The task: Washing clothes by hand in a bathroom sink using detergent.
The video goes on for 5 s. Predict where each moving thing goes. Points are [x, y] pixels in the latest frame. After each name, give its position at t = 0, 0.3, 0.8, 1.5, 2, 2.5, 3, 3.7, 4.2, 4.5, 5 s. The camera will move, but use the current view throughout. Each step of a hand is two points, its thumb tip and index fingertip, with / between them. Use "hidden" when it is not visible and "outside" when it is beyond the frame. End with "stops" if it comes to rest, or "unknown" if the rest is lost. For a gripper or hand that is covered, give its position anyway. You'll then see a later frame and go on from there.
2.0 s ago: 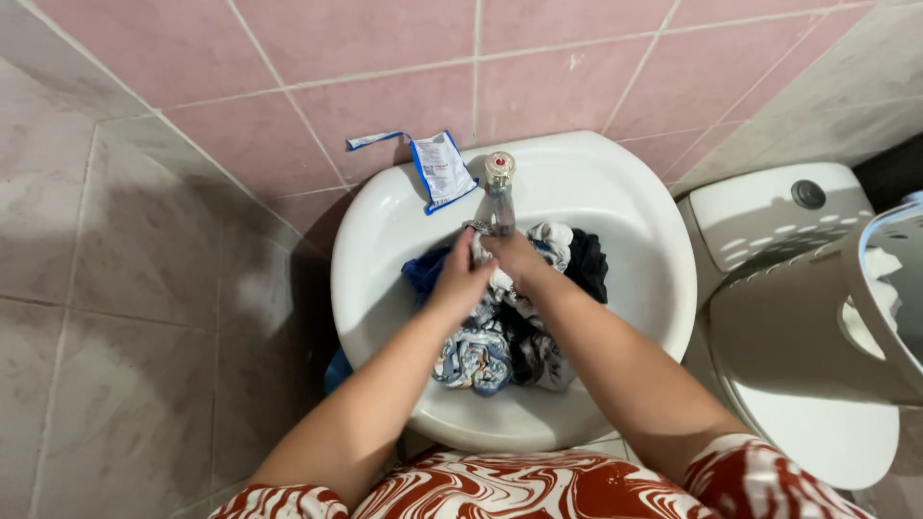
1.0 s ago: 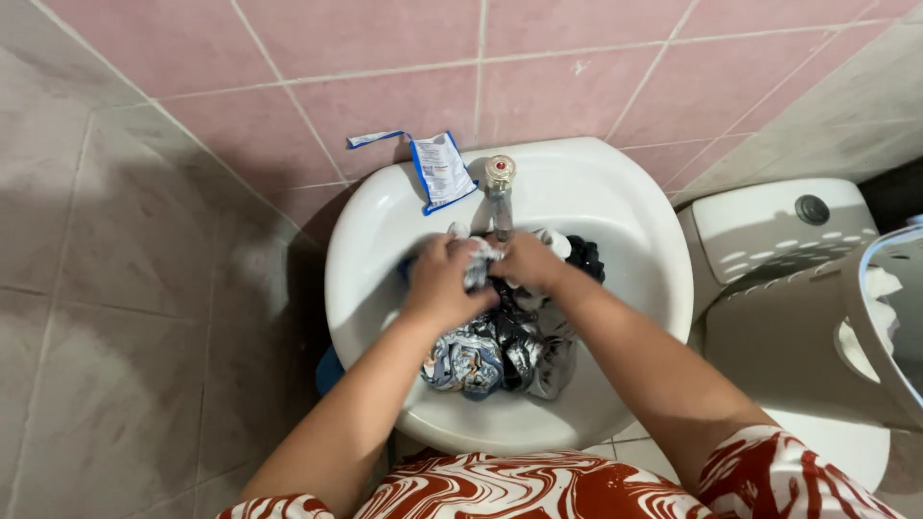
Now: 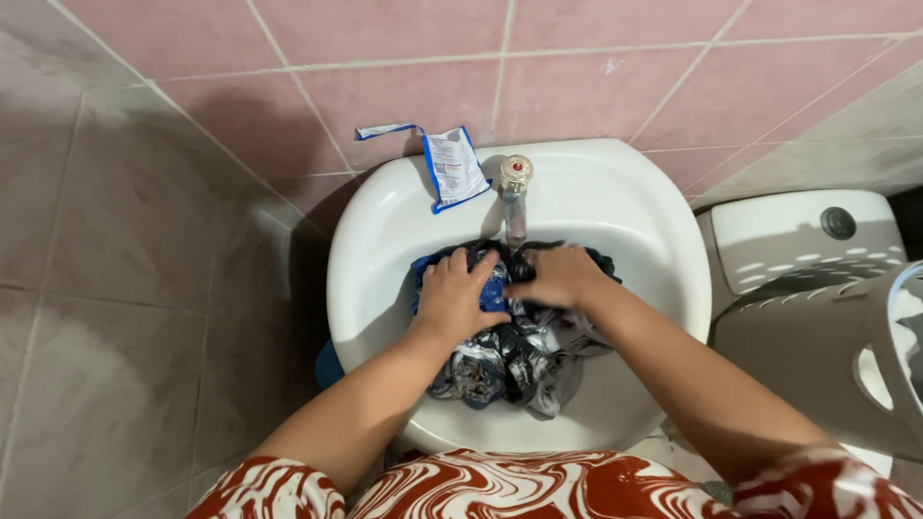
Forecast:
gray-blue patterned garment: [493, 259] [494, 265] [489, 254] [489, 255] [489, 255] [489, 255] [489, 255] [489, 255] [489, 255] [489, 240] [509, 241]
left hand: [501, 316]/[495, 249] [498, 290]/[477, 256] [490, 273]/[481, 242] [474, 264]/[503, 283] [456, 282]/[462, 286] [501, 362]/[520, 342] [522, 308]/[529, 300] [547, 349]/[567, 326] [539, 351]/[552, 331] [472, 254]/[465, 216] [468, 315]/[466, 313]
right hand: [506, 296]/[522, 264] [499, 280]/[515, 246] [517, 264]/[527, 233] [518, 223]/[507, 223] [499, 243]/[485, 254] [547, 201]/[540, 199] [556, 205]/[547, 205] [531, 202]/[519, 200] [529, 207]/[518, 206] [517, 228]/[505, 225] [559, 306]/[535, 285]

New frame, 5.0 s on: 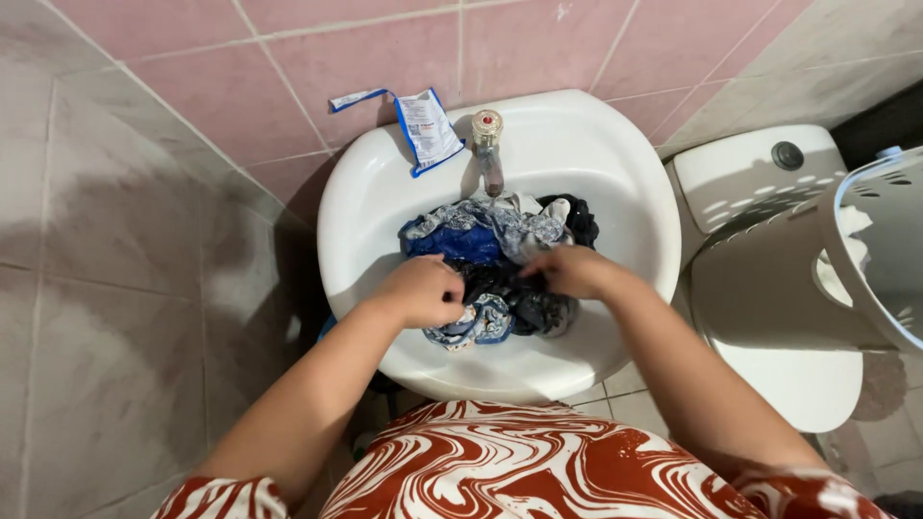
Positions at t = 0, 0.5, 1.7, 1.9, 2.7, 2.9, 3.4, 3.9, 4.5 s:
gray-blue patterned garment: [483, 222] [494, 225] [544, 212] [542, 198] [523, 230] [516, 220] [491, 231] [446, 221] [439, 234]
left hand: [456, 300]/[455, 299] [472, 239]/[465, 220] [519, 180]/[537, 194] [515, 171]/[533, 173] [489, 187]/[506, 194] [504, 208]/[516, 219] [492, 193]/[520, 206] [420, 224]/[398, 197] [458, 245]/[439, 241]
right hand: [547, 278]/[521, 263] [514, 231]/[515, 223] [542, 195]/[528, 194] [548, 181]/[535, 187] [559, 163]/[552, 191] [485, 226]/[501, 231] [465, 228]/[481, 233] [485, 198]/[476, 182] [495, 235]/[459, 219]

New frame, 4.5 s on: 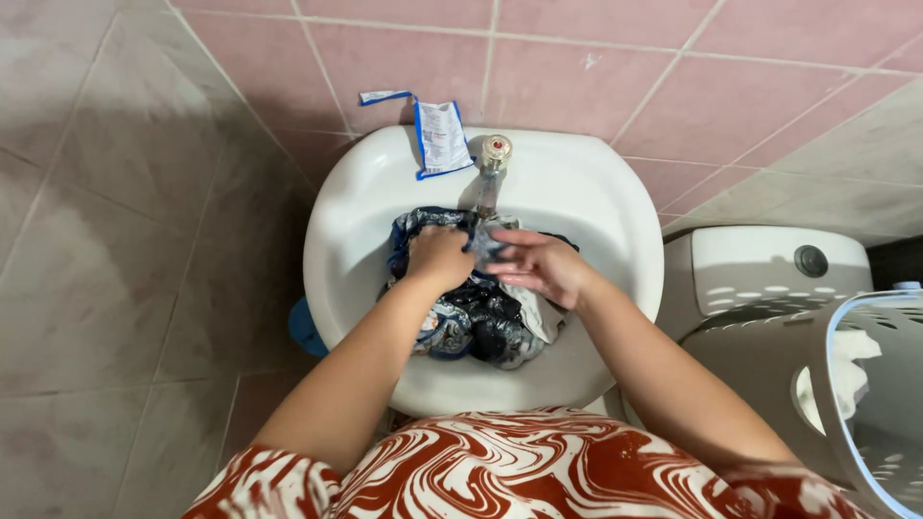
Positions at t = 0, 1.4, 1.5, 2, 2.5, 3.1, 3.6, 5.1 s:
gray-blue patterned garment: [469, 242] [494, 251] [496, 242] [493, 239] [511, 268] [485, 275] [478, 250] [510, 255]
left hand: [481, 259]/[464, 247] [505, 228]/[487, 220] [495, 222]/[481, 222] [443, 204]/[443, 197] [492, 236]/[508, 237] [503, 233]/[505, 250] [458, 175]/[467, 184] [489, 234]/[513, 241]
right hand: [522, 266]/[493, 236] [520, 210]/[518, 216] [531, 219]/[530, 217] [556, 244]/[553, 245] [435, 259]/[444, 258] [484, 208]/[493, 228] [527, 210]/[513, 223] [455, 257]/[470, 260]

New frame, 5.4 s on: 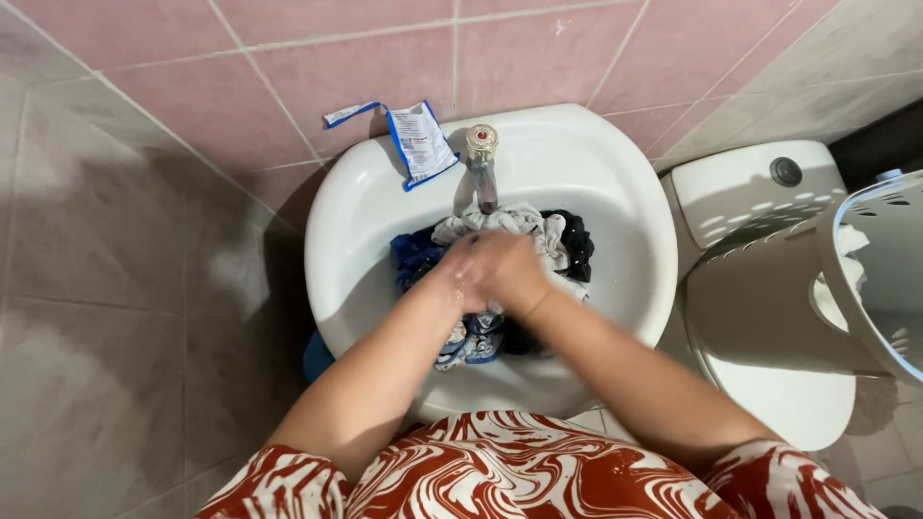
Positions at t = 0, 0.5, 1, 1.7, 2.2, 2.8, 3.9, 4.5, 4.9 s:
gray-blue patterned garment: [487, 267] [467, 261] [479, 264] [489, 249] [520, 269] [506, 289] [506, 250] [516, 241] [515, 242]
left hand: [502, 229]/[515, 241] [420, 215]/[414, 212] [497, 235]/[487, 217] [428, 218]/[418, 205] [497, 240]/[511, 243] [507, 230]/[523, 247] [511, 225]/[500, 230] [526, 230]/[504, 247] [524, 218]/[504, 231]
right hand: [457, 259]/[476, 259] [519, 206]/[505, 212] [499, 215]/[486, 210] [560, 234]/[573, 236] [461, 283]/[472, 290] [476, 234]/[491, 249] [534, 212]/[524, 198] [554, 188]/[548, 189] [549, 194]/[539, 199]

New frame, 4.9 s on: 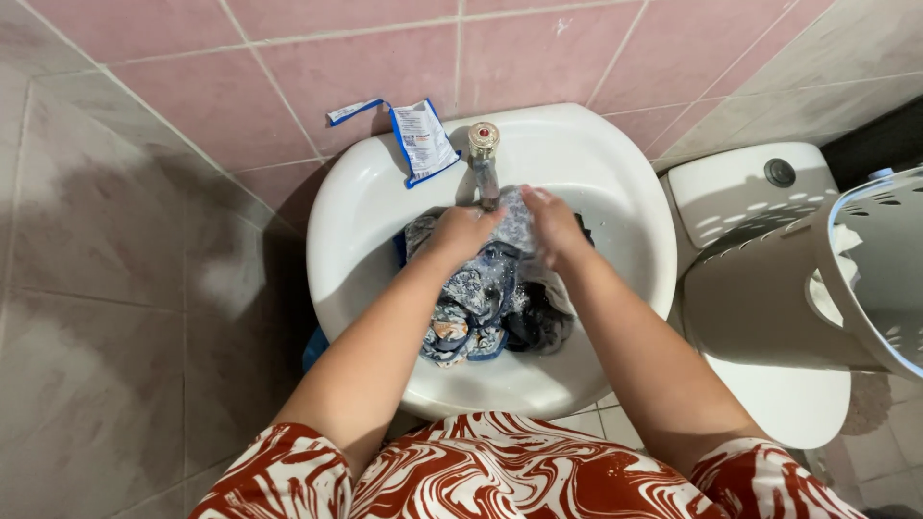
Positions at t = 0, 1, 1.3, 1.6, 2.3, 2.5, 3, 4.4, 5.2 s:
gray-blue patterned garment: [499, 242] [459, 284] [481, 267] [491, 267] [486, 239] [477, 242] [487, 234] [472, 253] [483, 274]
left hand: [505, 217]/[487, 232] [446, 218]/[470, 222] [482, 213]/[501, 221] [491, 224]/[505, 235] [428, 219]/[419, 215] [411, 221]/[401, 214] [415, 245]/[401, 223] [460, 204]/[490, 217] [490, 211]/[516, 220]
right hand: [527, 190]/[518, 196] [470, 246]/[454, 256] [464, 229]/[470, 237] [482, 223]/[481, 226] [546, 207]/[547, 192] [538, 205]/[531, 196] [572, 183]/[553, 181] [429, 247]/[444, 253] [457, 233]/[470, 254]

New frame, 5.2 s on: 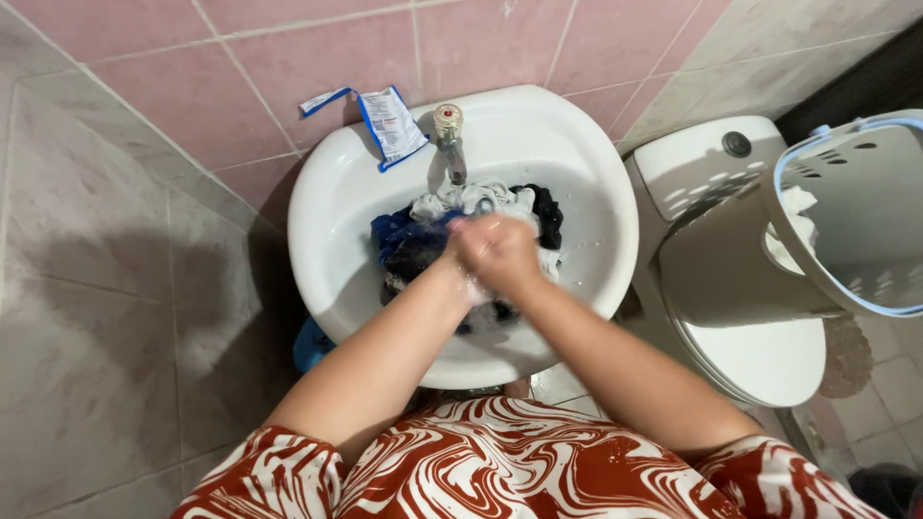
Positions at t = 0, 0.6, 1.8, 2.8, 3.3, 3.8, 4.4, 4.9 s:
gray-blue patterned garment: [482, 267] [511, 223] [464, 248] [464, 202] [463, 252] [455, 256] [475, 240] [453, 218]
left hand: [489, 208]/[514, 216] [496, 221]/[483, 187] [447, 224]/[443, 202] [420, 151]/[421, 143] [458, 213]/[477, 208] [470, 212]/[485, 222] [454, 200]/[471, 207] [443, 202]/[425, 178]
right hand: [456, 225]/[469, 246] [537, 209]/[524, 200] [456, 221]/[450, 220] [502, 277]/[501, 238] [438, 252]/[443, 242] [419, 258]/[423, 251] [470, 187]/[477, 190] [460, 222]/[459, 190]

